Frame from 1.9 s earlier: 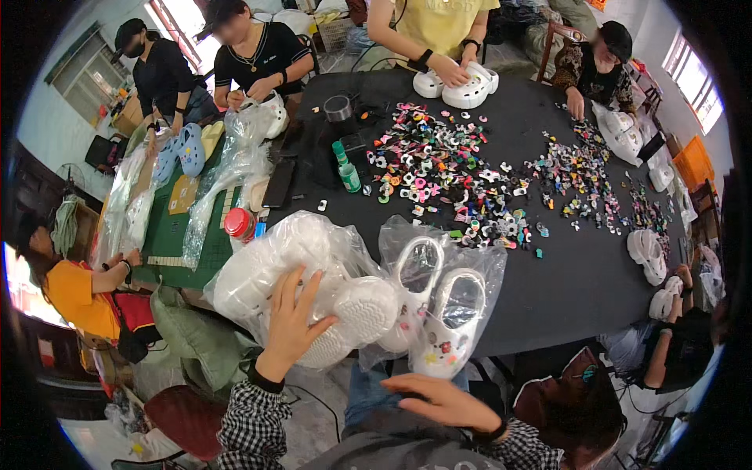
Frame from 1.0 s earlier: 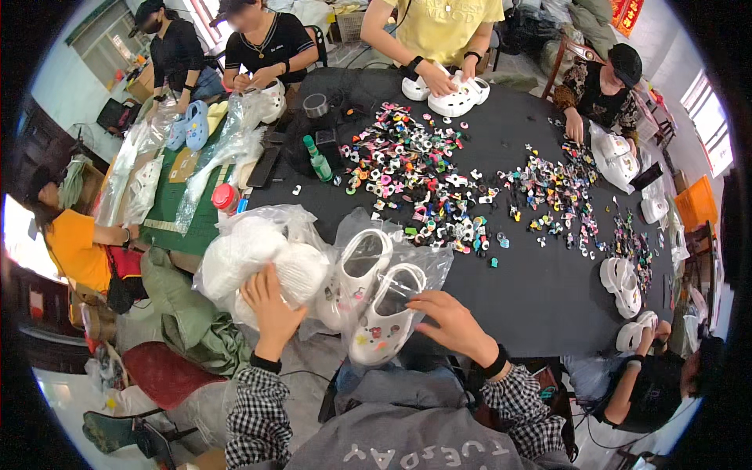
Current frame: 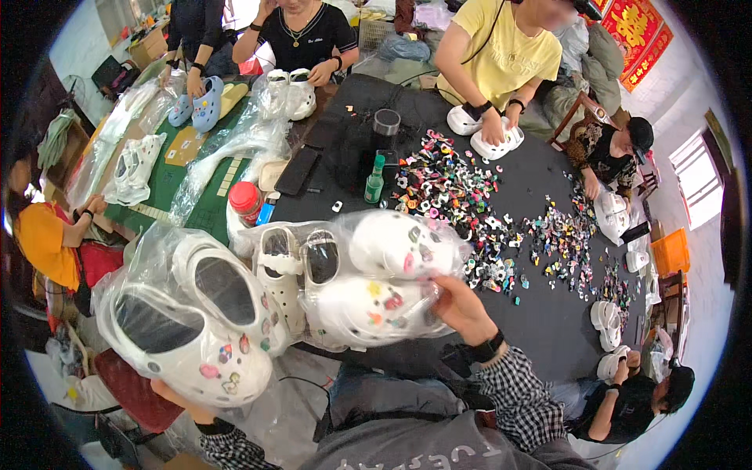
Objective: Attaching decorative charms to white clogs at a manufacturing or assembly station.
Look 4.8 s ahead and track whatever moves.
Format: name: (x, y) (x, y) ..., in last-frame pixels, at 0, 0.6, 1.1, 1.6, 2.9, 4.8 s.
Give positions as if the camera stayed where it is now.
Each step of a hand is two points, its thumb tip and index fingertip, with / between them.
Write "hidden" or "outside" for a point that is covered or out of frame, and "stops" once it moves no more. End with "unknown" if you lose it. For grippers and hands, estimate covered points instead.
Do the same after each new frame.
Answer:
white clog with charms: (182, 343) (163, 405) (382, 325) (474, 349) (455, 343) (453, 340)
white clog with charms: (229, 291) (224, 314) (451, 331) (464, 295) (455, 296) (457, 295)
clear plastic bag: (194, 315) (177, 345) (395, 325) (466, 321) (452, 320) (453, 316)
bagged pair of white clogs: (382, 280) (334, 251) (338, 251) stops
left hand: (175, 363)/(159, 349) (215, 316)/(217, 300) (381, 293)/(390, 288) (453, 292)/(448, 276) (415, 324)/(398, 301) (396, 336)/(398, 336)
right hand: (436, 277)/(429, 271) (389, 236)/(384, 240) (521, 305)/(478, 280) (522, 342)/(509, 339) (508, 353)/(498, 348) (503, 325)/(503, 315)

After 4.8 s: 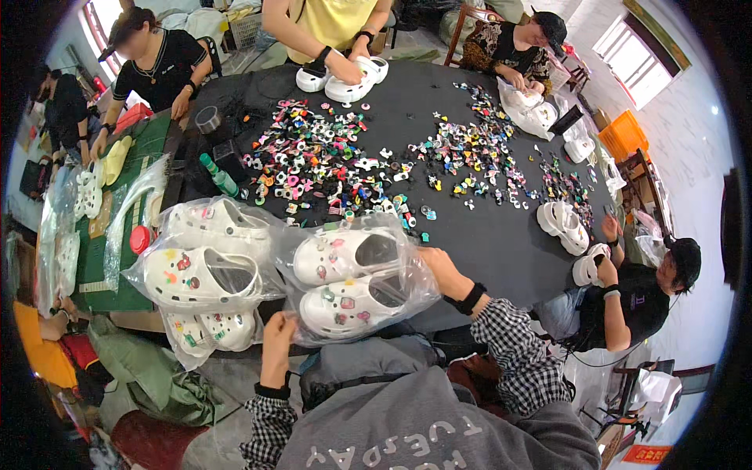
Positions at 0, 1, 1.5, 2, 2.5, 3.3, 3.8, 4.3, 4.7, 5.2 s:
white clog with charms: (356, 305) (444, 322) (409, 317) (397, 317) (335, 286) (337, 288) (337, 287) (343, 287) (333, 295) (333, 295)
white clog with charms: (347, 255) (443, 253) (438, 273) (436, 283) (390, 288) (385, 294) stops
clear plastic bag: (355, 278) (161, 247) (126, 212) (131, 217) stops
pair of white clogs with charms: (563, 226) (563, 226) (563, 226) (563, 226) (563, 226) (507, 262) (506, 268) (431, 291) (90, 310) (73, 225)
left hand: (292, 319)/(297, 318) (72, 218)/(75, 202) (97, 209)/(88, 200) (124, 282)/(137, 253) (326, 330)/(308, 291) (326, 337)/(310, 290) (330, 337)/(310, 294) (341, 332)/(324, 295) (309, 355)/(304, 330) (253, 376)/(256, 363)
right hand: (414, 271)/(410, 260) (493, 280)/(492, 269) (466, 315)/(473, 302) (447, 317)/(460, 310) (354, 329)/(363, 317) (526, 302)/(521, 287) (529, 298)/(528, 289) (515, 313)/(516, 287) (94, 259)/(108, 243) (56, 212)/(54, 202)

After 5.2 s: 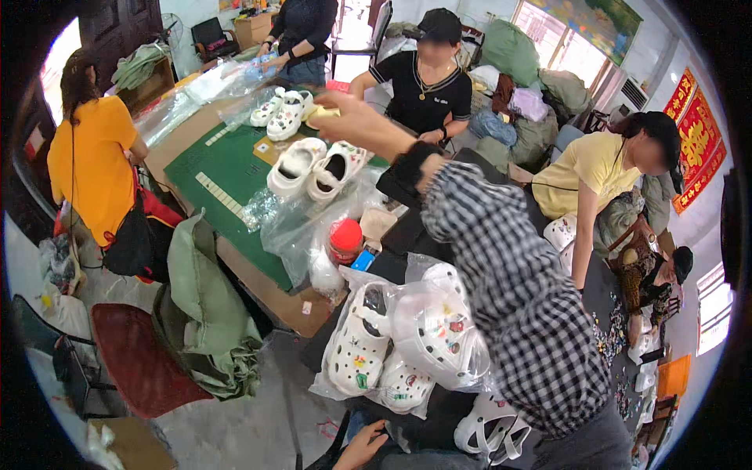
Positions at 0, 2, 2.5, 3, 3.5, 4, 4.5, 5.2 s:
white clog with charms: (482, 423) (482, 423) (482, 423) (482, 423) (482, 423) (482, 423) (482, 423) (487, 399)
white clog with charms: (511, 437) (511, 437) (511, 437) (511, 437) (511, 437) (511, 437) (511, 437) (508, 414)
left hand: (394, 437)/(390, 423) (370, 440)/(368, 437) outside outside (289, 464)/(295, 460) (313, 449)/(317, 447) (348, 454)/(346, 449) (467, 404)/(477, 374)

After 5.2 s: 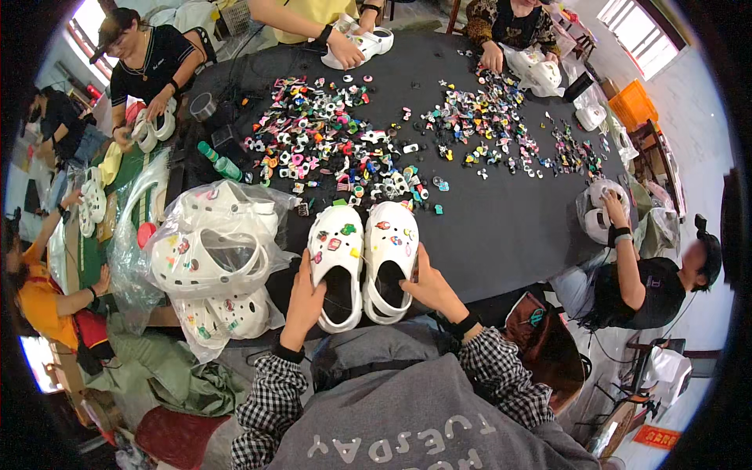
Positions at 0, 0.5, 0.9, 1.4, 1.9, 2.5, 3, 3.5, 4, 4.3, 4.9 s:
left hand: (322, 285)/(305, 250) (315, 284)/(313, 276) (291, 328)/(302, 326) (311, 300)/(314, 282) (333, 271)/(340, 269) (336, 268)/(342, 264) (345, 268)/(344, 257) (325, 275)/(331, 270) (340, 276)/(343, 266) (338, 276)/(339, 269) (344, 280)/(345, 272)
right hand: (403, 283)/(424, 244) (382, 279)/(381, 254) (359, 313)/(356, 306) (354, 341)/(345, 332) (390, 341)/(373, 320) (391, 250)/(410, 214) (390, 249)/(406, 216) (353, 299)/(348, 290) (357, 317)/(354, 315) (389, 251)/(384, 247) (402, 171)/(399, 167)

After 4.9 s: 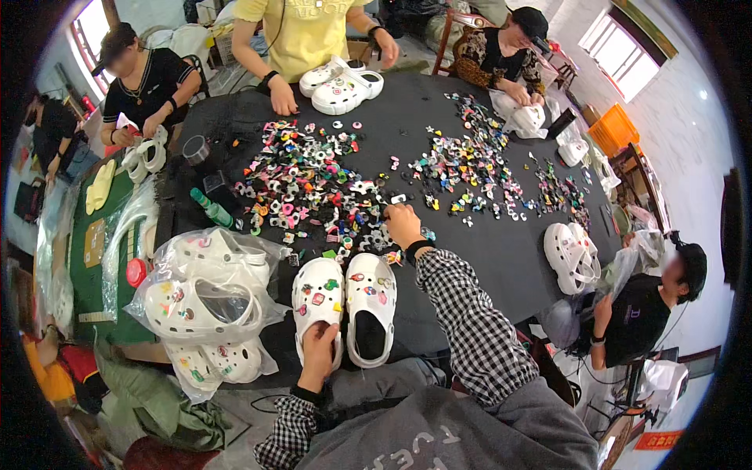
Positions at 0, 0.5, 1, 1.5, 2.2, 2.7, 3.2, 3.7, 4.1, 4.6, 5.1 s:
small blue-gray charm: (428, 234) (403, 217) (421, 234) (443, 245) (449, 263) hidden hidden hidden hidden hidden hidden
small round pink charm: hidden hidden hidden hidden (440, 248) (442, 248) (440, 249) (412, 239) (418, 244) (419, 254) hidden
right hand: (389, 218)/(387, 214) (402, 222)/(404, 213) (418, 236)/(414, 225) (441, 249)/(436, 236) (456, 256)/(449, 254) (439, 260)/(439, 251) (435, 261)/(436, 256) (409, 244)/(415, 236) (421, 247)/(419, 240) (423, 251)/(421, 250) (411, 224)/(410, 217)

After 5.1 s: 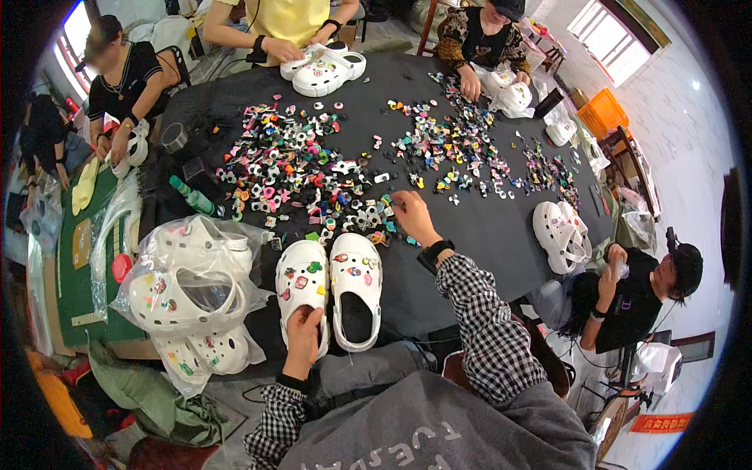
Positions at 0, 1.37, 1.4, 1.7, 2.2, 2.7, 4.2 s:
small dark charm: (392, 202) (361, 202) (361, 202) (370, 198) (372, 199) (377, 208) hidden
right hand: (396, 205)/(396, 199) (356, 199)/(360, 199) (356, 203)/(358, 201) (371, 193)/(369, 192) (377, 198)/(371, 195) (380, 208)/(376, 203) (341, 214)/(341, 205)

